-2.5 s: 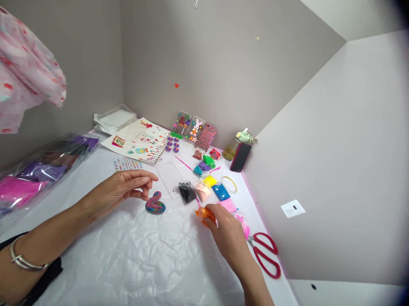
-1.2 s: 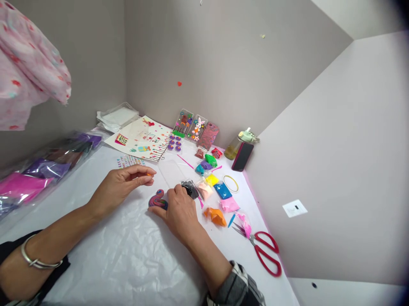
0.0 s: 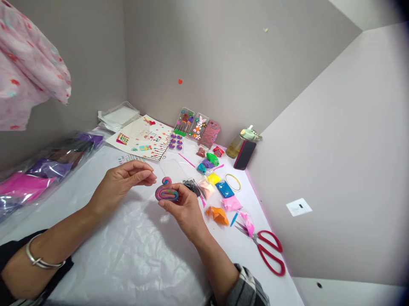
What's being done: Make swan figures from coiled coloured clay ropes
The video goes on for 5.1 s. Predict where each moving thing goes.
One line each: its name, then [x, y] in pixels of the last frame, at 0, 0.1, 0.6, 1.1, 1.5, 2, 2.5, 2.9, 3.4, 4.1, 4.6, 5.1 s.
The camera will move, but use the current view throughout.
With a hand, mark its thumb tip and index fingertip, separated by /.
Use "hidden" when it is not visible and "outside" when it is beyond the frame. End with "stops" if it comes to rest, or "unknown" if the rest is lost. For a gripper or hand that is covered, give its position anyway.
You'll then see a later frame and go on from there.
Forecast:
multicoloured coiled clay swan: [166, 191] [166, 191] [164, 191] [165, 191] [164, 191] [164, 191] [162, 191] [161, 194] [163, 195] [162, 198] stops
small orange clay beak: hidden hidden hidden [159, 176] [159, 181] [158, 181] [158, 182] [160, 185] [161, 185] [159, 188] stops
left hand: [151, 169]/[150, 171] [150, 167]/[148, 177] [156, 175]/[151, 176] [157, 177]/[158, 177] [158, 180]/[157, 180] [158, 181]/[157, 181] [157, 181]/[157, 182] [160, 185]/[160, 186] [160, 186]/[160, 184] [159, 188]/[163, 187] stops
right hand: [156, 202]/[163, 191] [156, 202]/[163, 191] [155, 202]/[161, 192] [155, 202]/[162, 192] [156, 202]/[161, 188] [154, 202]/[160, 188] [153, 203]/[159, 189] [165, 189]/[160, 189] stops

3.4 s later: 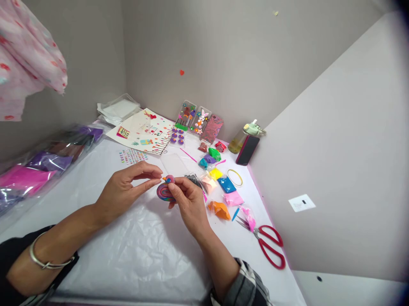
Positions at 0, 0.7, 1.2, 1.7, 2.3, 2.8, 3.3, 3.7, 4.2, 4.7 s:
right hand: [168, 184]/[164, 185] [166, 185]/[162, 188] [165, 185]/[162, 190] [166, 185]/[162, 190] [166, 185]/[163, 190] [166, 186]/[162, 190] [166, 186]/[162, 190] [167, 185]/[163, 186] [163, 187]/[161, 186] [160, 191]/[164, 182]

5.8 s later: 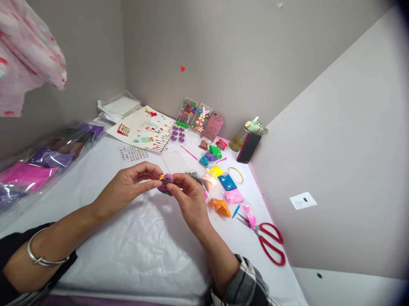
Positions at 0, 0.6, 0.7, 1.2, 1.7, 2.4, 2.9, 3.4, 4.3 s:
multicoloured coiled clay swan: [166, 184] [163, 186] [163, 187] [163, 191] stops

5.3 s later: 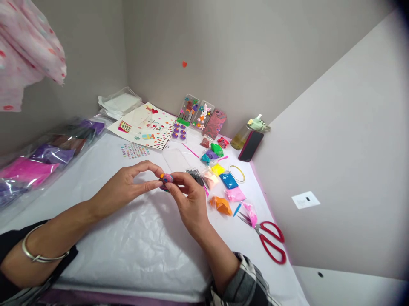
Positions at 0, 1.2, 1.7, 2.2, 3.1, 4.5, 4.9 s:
multicoloured coiled clay swan: [166, 183] [164, 183] [165, 183] [163, 186] [161, 190] [166, 180] [167, 180]
left hand: [165, 181]/[164, 179] [163, 178]/[160, 179] [163, 178]/[160, 178] [158, 177]/[159, 176] stops

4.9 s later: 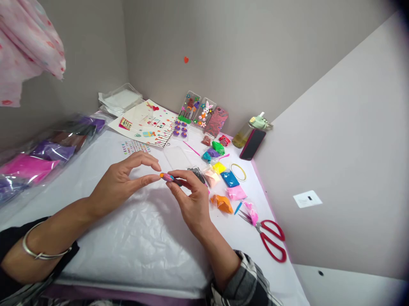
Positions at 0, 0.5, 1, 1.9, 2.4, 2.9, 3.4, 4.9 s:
multicoloured coiled clay swan: [168, 178] [166, 179] [166, 180] [165, 181] [164, 182] [163, 183] [163, 183] [161, 190]

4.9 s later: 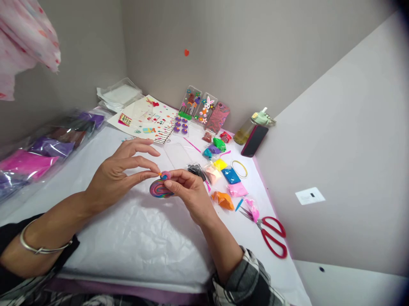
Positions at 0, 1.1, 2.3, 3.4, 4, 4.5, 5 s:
multicoloured coiled clay swan: [161, 186] [168, 172] [187, 188] [174, 191] [174, 176] stops
small orange clay beak: [160, 174] [163, 170] [189, 175] [183, 176] [180, 167] [177, 167] [176, 171]
left hand: [159, 171]/[160, 174] [156, 168]/[160, 163] [188, 186]/[191, 183] [183, 183]/[178, 186] [179, 173]/[177, 172] [178, 174]/[176, 171] [175, 174]/[175, 170]
right hand: [164, 181]/[163, 177] [169, 178]/[167, 172] [178, 175]/[171, 177] [186, 175]/[181, 172] [225, 164]/[218, 168] [194, 179]/[197, 171] [195, 178]/[196, 163]

